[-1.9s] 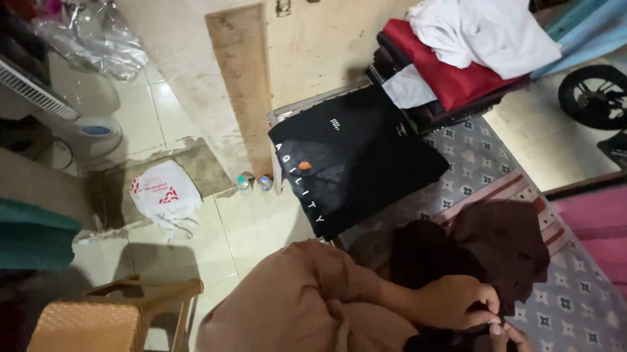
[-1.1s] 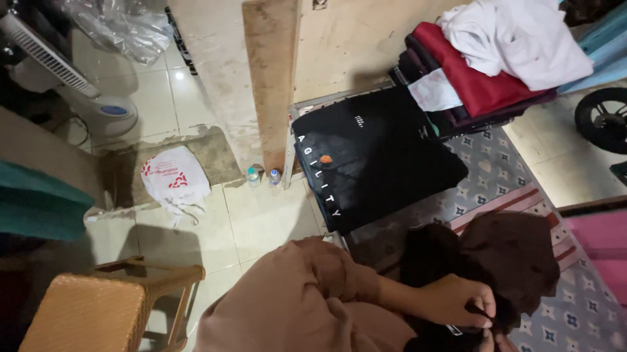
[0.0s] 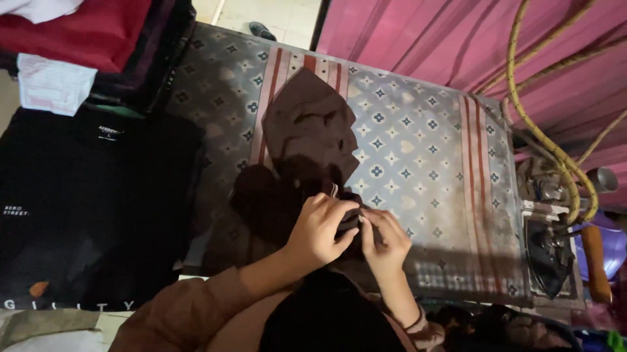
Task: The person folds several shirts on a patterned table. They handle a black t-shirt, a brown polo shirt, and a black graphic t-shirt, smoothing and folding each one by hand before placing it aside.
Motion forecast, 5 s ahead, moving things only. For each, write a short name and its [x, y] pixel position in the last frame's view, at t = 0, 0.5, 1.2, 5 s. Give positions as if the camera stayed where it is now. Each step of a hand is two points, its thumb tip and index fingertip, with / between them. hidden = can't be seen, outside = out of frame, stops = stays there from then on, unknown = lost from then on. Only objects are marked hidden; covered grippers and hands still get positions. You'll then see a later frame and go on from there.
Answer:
brown polo shirt: [304, 161] [308, 161] [309, 171] outside
left hand: [355, 231]/[356, 206] [344, 221]/[348, 206] [300, 230]/[302, 203] outside
right hand: [366, 215]/[366, 211] [373, 226]/[373, 222] [348, 215]/[347, 198] [386, 156]/[402, 124]

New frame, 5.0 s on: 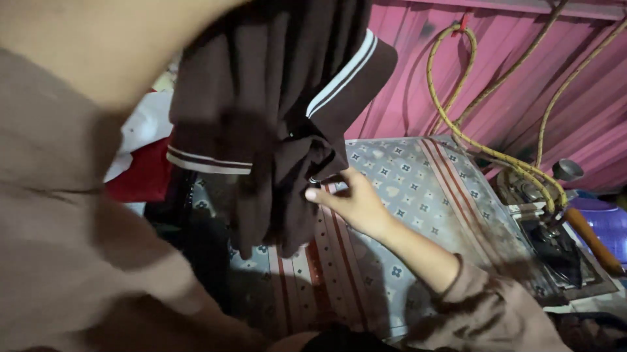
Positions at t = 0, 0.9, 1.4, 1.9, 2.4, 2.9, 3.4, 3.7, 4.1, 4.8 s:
brown polo shirt: [279, 103] [336, 134] [365, 166] [394, 197] [333, 207] [340, 215] [335, 232] [330, 211] [326, 211] [322, 233]
left hand: [214, 64]/[217, 54] [200, 94]/[205, 84] unknown

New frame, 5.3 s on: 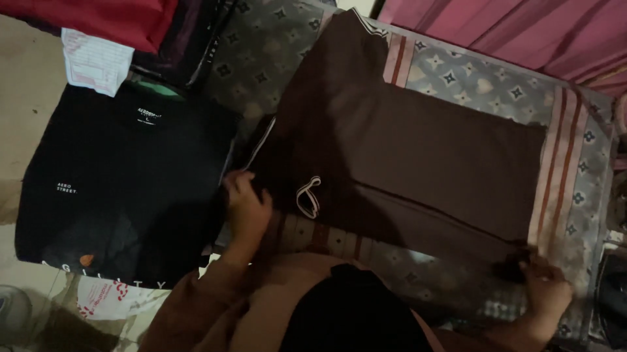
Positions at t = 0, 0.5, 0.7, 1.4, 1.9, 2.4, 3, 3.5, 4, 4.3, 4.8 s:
brown polo shirt: [392, 161] [399, 155] [395, 149] [392, 152] [389, 176] [394, 175] [392, 177] [383, 171] stops
left hand: [267, 188]/[254, 174] [277, 195]/[283, 180] [288, 141]/[280, 120] [292, 72]/[279, 67] [281, 110]/[288, 106] [295, 86]/[290, 88] [294, 140]/[304, 124] [301, 162]/[311, 143] [267, 176]/[257, 167] [260, 168]/[258, 164] [276, 169]/[256, 150]
right hand: [526, 258]/[533, 263] [520, 222]/[544, 222] [538, 192]/[548, 186] [495, 147]/[513, 120] [524, 197]/[525, 185] [532, 206]/[532, 193] [507, 193]/[527, 178] [488, 192]/[504, 180] [498, 242]/[514, 242] [515, 240]/[525, 240] [502, 233]/[532, 229]

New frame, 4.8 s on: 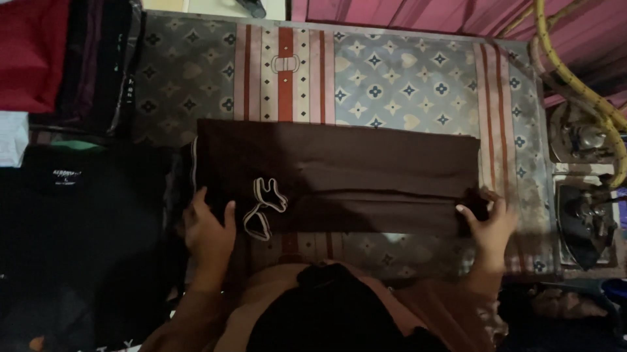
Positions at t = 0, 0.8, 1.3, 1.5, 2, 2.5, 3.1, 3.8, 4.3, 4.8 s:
brown polo shirt: [335, 180] [334, 181] [336, 183] [326, 181] [325, 181] [342, 184] [316, 178] [317, 180] [338, 193] [336, 190]
left hand: [227, 202]/[202, 188] [313, 214]/[312, 188] [314, 202]/[312, 176] [313, 201]/[311, 177] [280, 196]/[268, 168] [306, 188]/[291, 169] [291, 135]/[293, 139] [280, 130]/[273, 114] [264, 116]/[272, 128] [293, 127]/[287, 125]
right hand: [463, 205]/[488, 194] [460, 180]/[468, 180] [456, 178]/[474, 170] [418, 178]/[437, 160] [434, 196]/[450, 195] [431, 174]/[441, 166] [290, 237]/[276, 220] [310, 227]/[304, 217] [407, 166]/[408, 157] [378, 140]/[383, 140]

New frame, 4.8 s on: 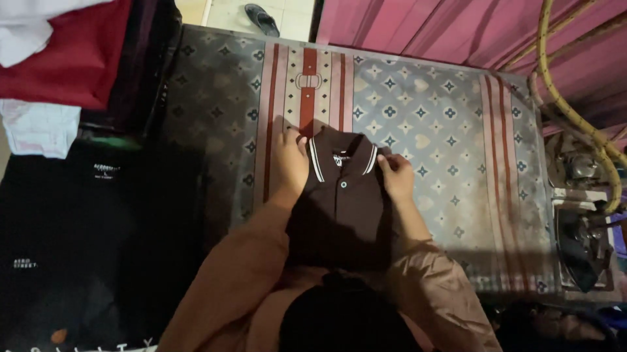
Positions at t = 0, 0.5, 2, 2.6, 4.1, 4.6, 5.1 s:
brown polo shirt: [341, 203] [339, 197] [339, 181] [155, 274] [101, 243] [134, 225] [91, 258]
left hand: [305, 139]/[299, 136] [301, 133]/[298, 129] [307, 234]/[288, 219] outside [62, 336]/[72, 328] [62, 313]/[82, 322] [128, 290]/[104, 311]
right hand: [383, 158]/[388, 158] [387, 151]/[393, 152] [370, 158]/[384, 162] [234, 178]/[202, 131] [166, 189]/[157, 146] [210, 163]/[208, 128] [84, 247]/[25, 225]

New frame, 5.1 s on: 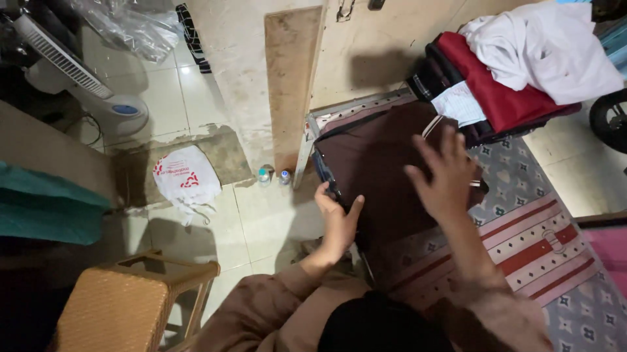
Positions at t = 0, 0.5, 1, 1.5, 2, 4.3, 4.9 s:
brown polo shirt: [392, 171] [394, 164] [389, 170] [389, 176] [412, 156] hidden hidden
left hand: [356, 194]/[326, 182] [366, 175]/[349, 145] [402, 177]/[392, 146] [379, 237]/[355, 228] [387, 245]/[377, 249] unknown
right hand: [409, 168]/[422, 139] [376, 145]/[380, 122] [382, 135]/[388, 112] [394, 143]/[399, 121] [412, 129]/[418, 106] unknown

